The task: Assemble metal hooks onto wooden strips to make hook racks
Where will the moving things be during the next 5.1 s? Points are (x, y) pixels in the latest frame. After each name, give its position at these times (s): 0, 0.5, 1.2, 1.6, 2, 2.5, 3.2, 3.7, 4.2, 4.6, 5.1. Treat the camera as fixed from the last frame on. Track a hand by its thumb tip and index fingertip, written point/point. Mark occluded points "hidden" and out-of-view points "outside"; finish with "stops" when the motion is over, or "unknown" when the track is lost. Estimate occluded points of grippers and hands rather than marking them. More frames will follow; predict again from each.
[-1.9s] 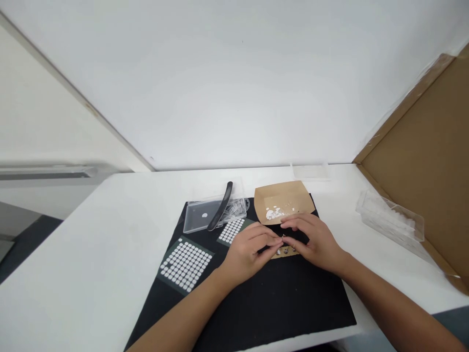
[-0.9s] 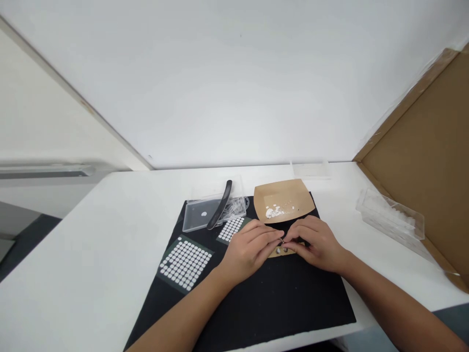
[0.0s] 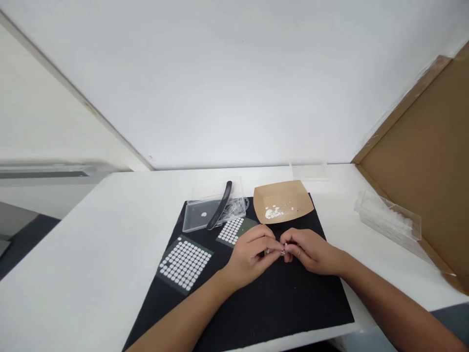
left hand: (282, 249)/(283, 249) (285, 252)/(284, 253) (283, 269)/(274, 275) (281, 277)/(269, 281) (281, 274)/(271, 276) (279, 258)/(274, 262) (279, 251)/(277, 257) (279, 243)/(276, 254) (275, 240)/(275, 250) (275, 239)/(275, 249) (257, 220)/(256, 235)
right hand: (285, 247)/(283, 253) (287, 248)/(288, 253) (280, 268)/(282, 266) (279, 275)/(283, 270) (280, 271)/(283, 268) (281, 263)/(284, 259) (281, 258)/(285, 256) (282, 256)/(284, 253) (283, 254)/(285, 252) stops

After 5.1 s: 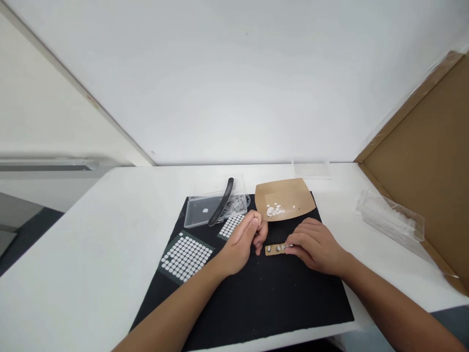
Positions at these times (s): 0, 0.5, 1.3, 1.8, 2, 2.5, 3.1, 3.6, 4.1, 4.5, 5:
left hand: (259, 217)/(258, 232) (274, 232)/(260, 250) (266, 218)/(266, 221) (269, 214)/(269, 216) (272, 214)/(268, 216) (264, 212)/(268, 210) (287, 263)/(287, 241) (286, 261)/(283, 244) (282, 254)/(281, 246) stops
right hand: (285, 248)/(288, 248) (286, 247)/(289, 247) (293, 233)/(290, 233) (302, 213)/(294, 206) (302, 213)/(296, 208) (303, 213)/(297, 211) (305, 217)/(298, 218) (303, 243)/(304, 248) (303, 244)/(301, 248) (301, 252)/(296, 243) (297, 246)/(292, 246)

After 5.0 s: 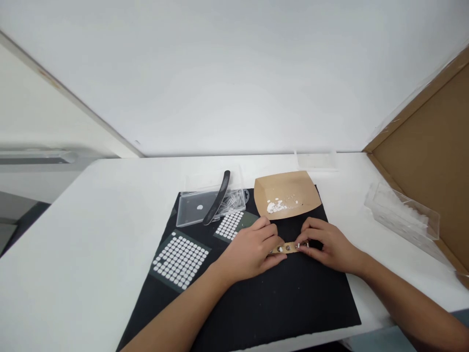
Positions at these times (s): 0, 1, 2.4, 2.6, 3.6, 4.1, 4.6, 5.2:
half-used sheet of white adhesive dots: (234, 226) (234, 226) (234, 226) (234, 226) (240, 229) (249, 233) (258, 227) (259, 225)
left hand: (285, 254)/(281, 247) (283, 261)/(281, 248) (270, 250)/(270, 257) (270, 250)/(270, 257) (235, 228)/(227, 225) (242, 245)/(244, 231) (252, 234)/(254, 231) (254, 232)/(252, 227)
right hand: (300, 246)/(296, 246) (300, 253)/(297, 244) (301, 253)/(297, 245) (301, 253)/(297, 245) (308, 253)/(303, 248) stops

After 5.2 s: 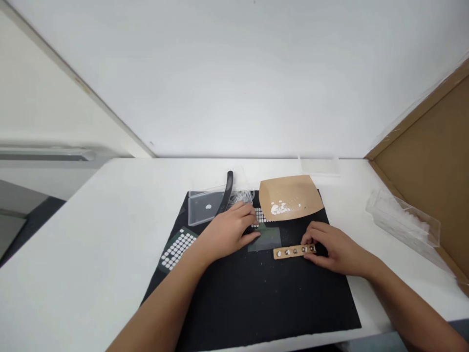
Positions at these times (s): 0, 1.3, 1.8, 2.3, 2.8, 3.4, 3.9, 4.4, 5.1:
left hand: (257, 232)/(256, 228) (258, 227)/(254, 230) (257, 228)/(255, 227) (258, 226)/(253, 233) (257, 227)/(253, 233) (255, 226)/(253, 230) (252, 223)/(254, 226) (290, 245)/(288, 248) (291, 249)/(289, 253)
right hand: (309, 254)/(306, 249) (309, 255)/(306, 249) (309, 255)/(306, 249) (309, 255)/(306, 249) (309, 254)/(306, 249) (309, 254)/(306, 249) (310, 255)/(306, 249) (299, 253)/(298, 244) (297, 252)/(296, 250)

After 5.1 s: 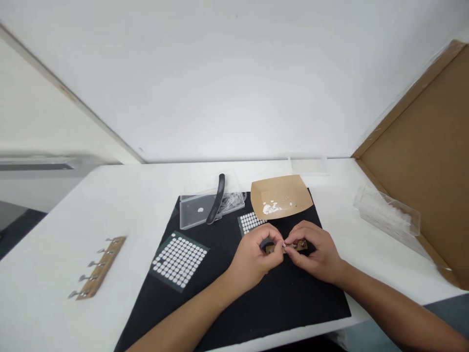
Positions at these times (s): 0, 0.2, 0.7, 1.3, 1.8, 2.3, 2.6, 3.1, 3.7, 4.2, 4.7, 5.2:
left hand: (282, 245)/(280, 249) (280, 244)/(280, 249) (285, 247)/(287, 251) (287, 249)/(291, 249) (288, 249)/(288, 250) stops
right hand: (287, 248)/(286, 245) (287, 246)/(287, 245) (293, 247)/(294, 249) (300, 244)/(301, 248) (297, 242)/(299, 247) (295, 244)/(295, 247) (294, 245)/(295, 247) (294, 247)/(293, 248) (297, 246)/(294, 250) (291, 248)/(296, 245) (288, 245)/(292, 244) (287, 246)/(291, 245)

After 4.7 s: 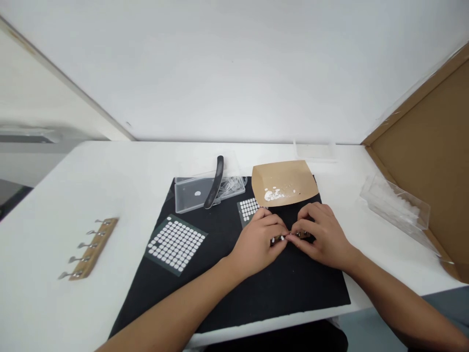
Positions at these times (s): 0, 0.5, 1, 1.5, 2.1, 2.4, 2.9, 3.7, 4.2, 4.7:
left hand: (287, 236)/(290, 241) (287, 237)/(290, 242) (255, 220)/(251, 220) (246, 220)/(247, 218) (245, 221)/(244, 219) (244, 217)/(243, 221) (246, 215)/(241, 224) (252, 207)/(254, 212) (285, 228)/(285, 233) (288, 229)/(289, 234)

